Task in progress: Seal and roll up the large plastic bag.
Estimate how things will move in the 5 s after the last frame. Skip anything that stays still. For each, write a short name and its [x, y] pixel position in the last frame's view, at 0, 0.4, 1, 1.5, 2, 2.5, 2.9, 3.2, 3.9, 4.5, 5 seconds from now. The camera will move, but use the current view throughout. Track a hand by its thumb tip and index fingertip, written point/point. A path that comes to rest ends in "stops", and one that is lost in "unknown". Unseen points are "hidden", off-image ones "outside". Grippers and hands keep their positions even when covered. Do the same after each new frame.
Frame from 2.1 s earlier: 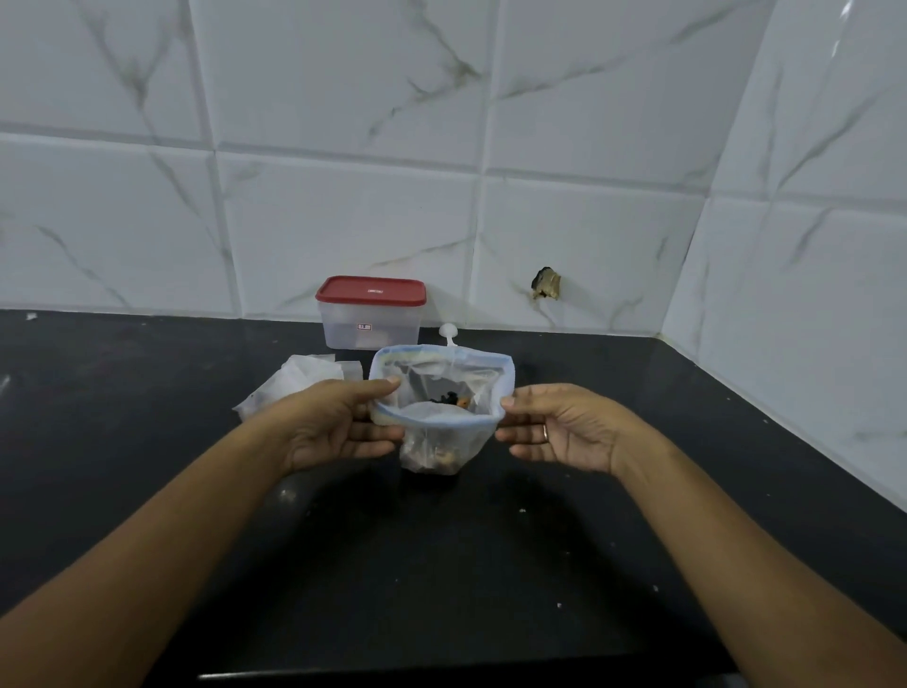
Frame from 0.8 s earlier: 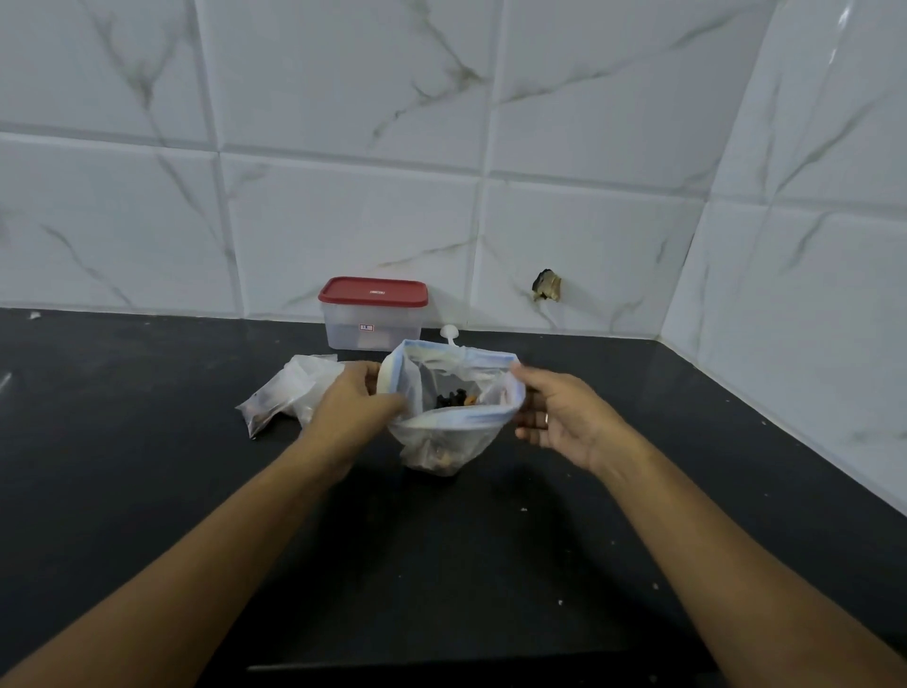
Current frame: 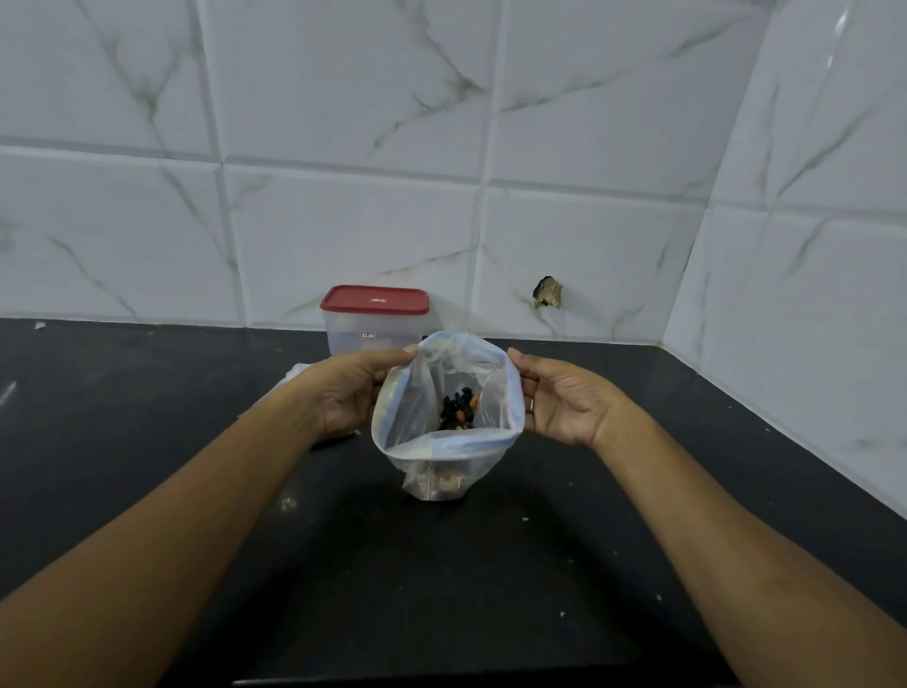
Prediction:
left hand: [423, 361]/[426, 375] [390, 365]/[401, 358] [403, 366]/[407, 398] [376, 411]/[387, 382] [389, 370]/[409, 369] [425, 415]/[429, 403] [385, 407]/[389, 368] [395, 336]/[404, 367] [391, 356]/[407, 346] [402, 361]/[424, 364] [430, 389]/[426, 368]
right hand: [504, 360]/[491, 369] [515, 392]/[506, 383] [507, 389]/[498, 393] [520, 413]/[516, 392] [510, 396]/[492, 377] [495, 395]/[492, 387] [526, 409]/[524, 384] [535, 343]/[512, 373] [531, 362]/[516, 357] [509, 395]/[487, 384] [487, 388]/[484, 379]

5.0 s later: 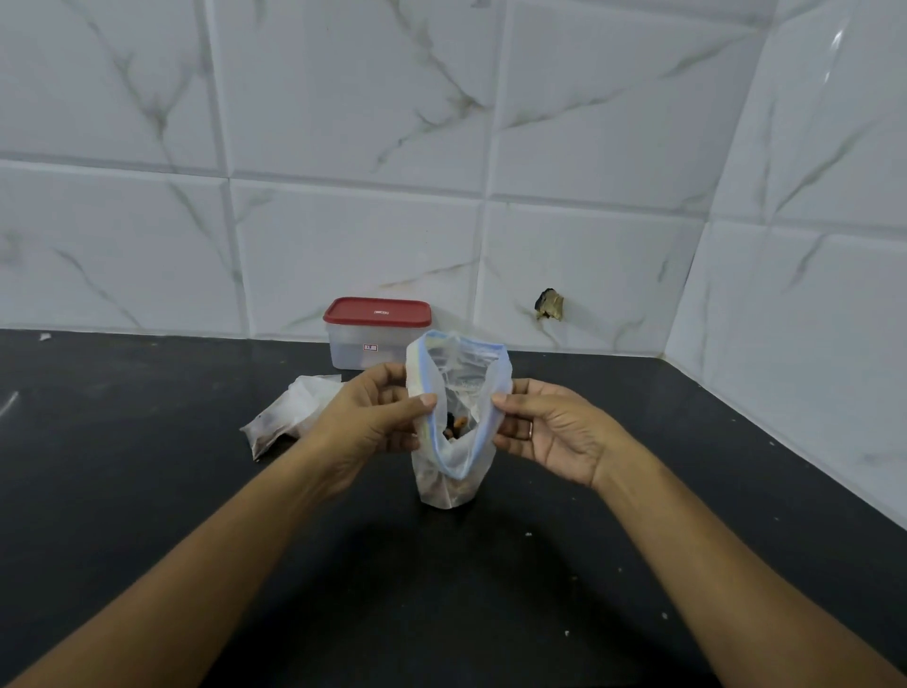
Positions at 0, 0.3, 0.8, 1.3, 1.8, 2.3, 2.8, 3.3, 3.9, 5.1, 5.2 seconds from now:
left hand: [433, 403]/[428, 381] [412, 408]/[412, 367] [401, 350]/[408, 366] [415, 376]/[417, 370] [399, 335]/[377, 354] [408, 379]/[424, 375] [428, 392]/[430, 391] [392, 398]/[402, 373] [412, 326]/[422, 355] [416, 351]/[432, 354] [424, 370]/[439, 354]
right hand: [490, 402]/[487, 392] [507, 409]/[509, 389] [529, 349]/[509, 375] [492, 384]/[488, 373] [515, 349]/[531, 374] [510, 399]/[502, 378] [501, 383]/[497, 386] [516, 405]/[515, 378] [508, 355]/[518, 365] [515, 366]/[508, 363] [509, 369]/[508, 362]

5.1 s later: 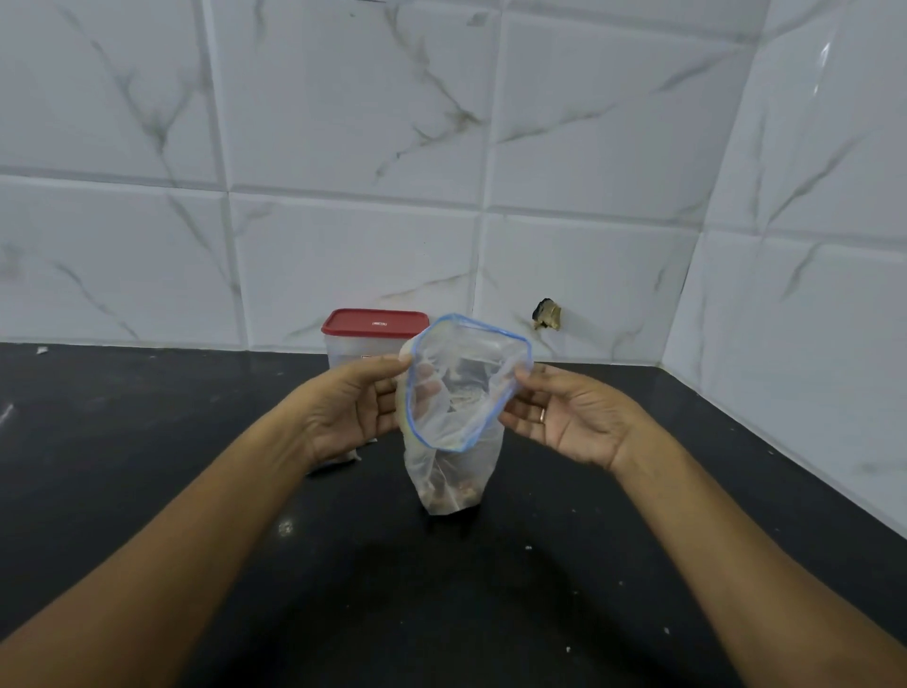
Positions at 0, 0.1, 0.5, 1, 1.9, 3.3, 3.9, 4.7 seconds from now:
large translucent zip bag with blue seal: [458, 414] [459, 416] [456, 416] [459, 421] [449, 431] [459, 420] [460, 411] [453, 396]
left hand: [414, 364]/[430, 366] [422, 382]/[437, 367] [366, 390]/[383, 369] [426, 340]/[426, 373] [411, 345]/[411, 340] [417, 318]/[374, 360] [419, 384]/[437, 322] [448, 389]/[494, 341]
right hand: [514, 377]/[506, 375] [507, 381]/[506, 374] [541, 382]/[537, 375] [503, 344]/[497, 366] [495, 344]/[494, 347] [512, 334]/[548, 368] [534, 369]/[517, 353] [519, 347]/[523, 331]

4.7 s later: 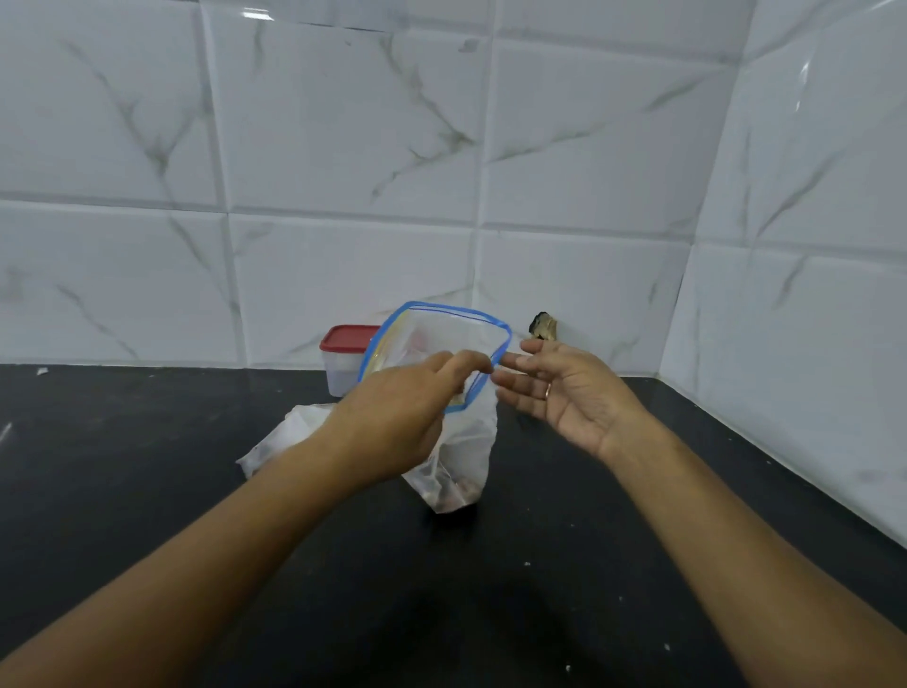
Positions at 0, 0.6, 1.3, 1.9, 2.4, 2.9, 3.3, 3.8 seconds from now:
large translucent zip bag with blue seal: [449, 413] [454, 418] [452, 406] [450, 400] [469, 394] [498, 376] [535, 389] [544, 384]
left hand: [444, 405]/[488, 357] [459, 347]/[449, 357] [487, 323]/[504, 298] [399, 333]/[399, 328] [381, 302]/[380, 291] [423, 378]/[423, 361] [423, 434]/[420, 444] [424, 430]/[427, 437]
right hand: [514, 363]/[518, 347] [450, 501]/[463, 494] [505, 329]/[506, 329] [557, 290]/[558, 291] [545, 292]/[556, 278] [483, 246]/[485, 250] [517, 237]/[519, 242] [529, 246]/[532, 241]

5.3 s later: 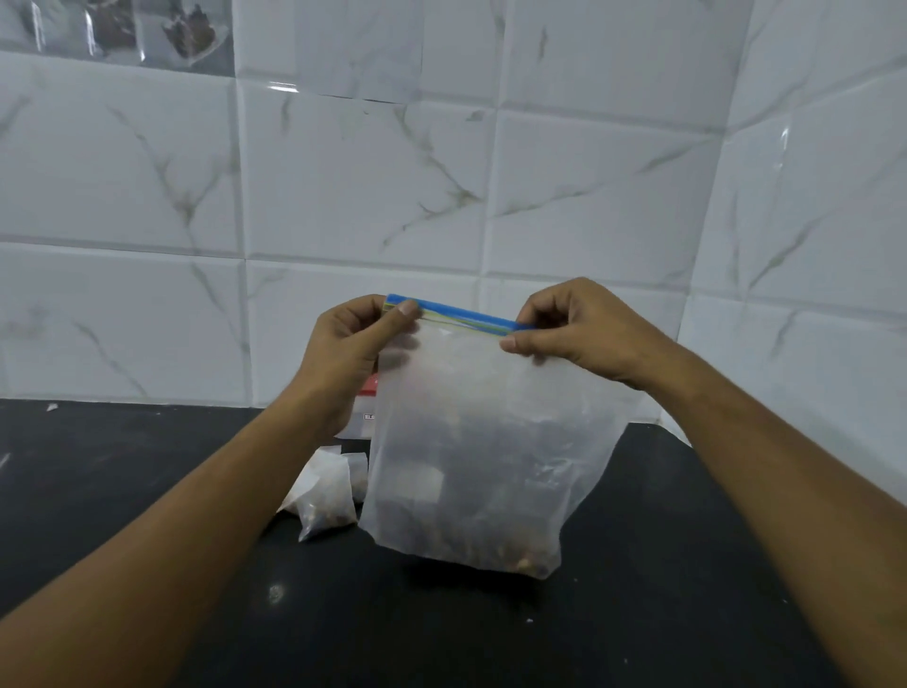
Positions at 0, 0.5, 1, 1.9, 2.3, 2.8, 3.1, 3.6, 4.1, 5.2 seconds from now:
large translucent zip bag with blue seal: [475, 440] [453, 446] [443, 446] [423, 430] [422, 428] [436, 438] [443, 440] [470, 444] [490, 384] [483, 548]
left hand: [413, 305]/[418, 318] [419, 322]/[409, 290] [485, 334]/[480, 327] [480, 303]/[478, 308] [474, 299]/[473, 307] [500, 318]/[496, 319] [497, 333]/[495, 325] [425, 321]/[426, 319] [431, 291]/[437, 290] [430, 624]/[438, 616]
right hand: [505, 344]/[517, 349] [545, 353]/[548, 351] [538, 341]/[540, 331] [519, 512]/[520, 508] [524, 506]/[523, 507] [541, 397]/[542, 396] [545, 322]/[544, 327] [532, 337]/[531, 328] [552, 283]/[539, 287] [545, 632]/[539, 630]

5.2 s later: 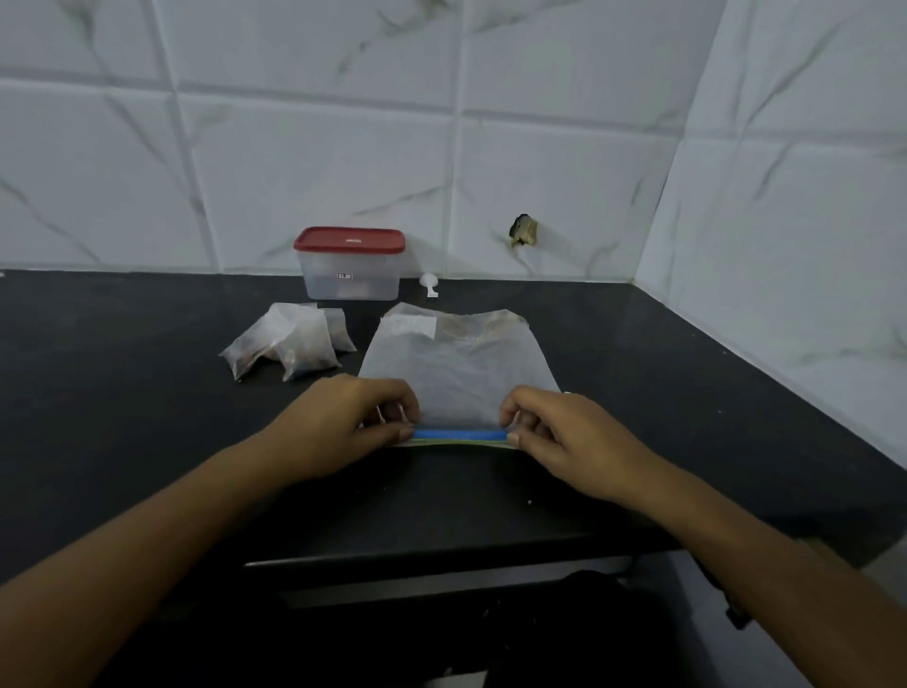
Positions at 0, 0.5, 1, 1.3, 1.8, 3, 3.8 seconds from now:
left hand: [410, 433]/[416, 426] [410, 420]/[415, 418] [411, 414]/[415, 417] [415, 419]/[419, 420] [418, 420]/[421, 418] [411, 404]/[415, 404] [414, 393]/[421, 392]
right hand: [511, 434]/[506, 433] [511, 422]/[509, 426] [510, 419]/[502, 426] [502, 426]/[497, 430] [500, 421]/[497, 427] [499, 404]/[495, 415] [496, 405]/[489, 408]

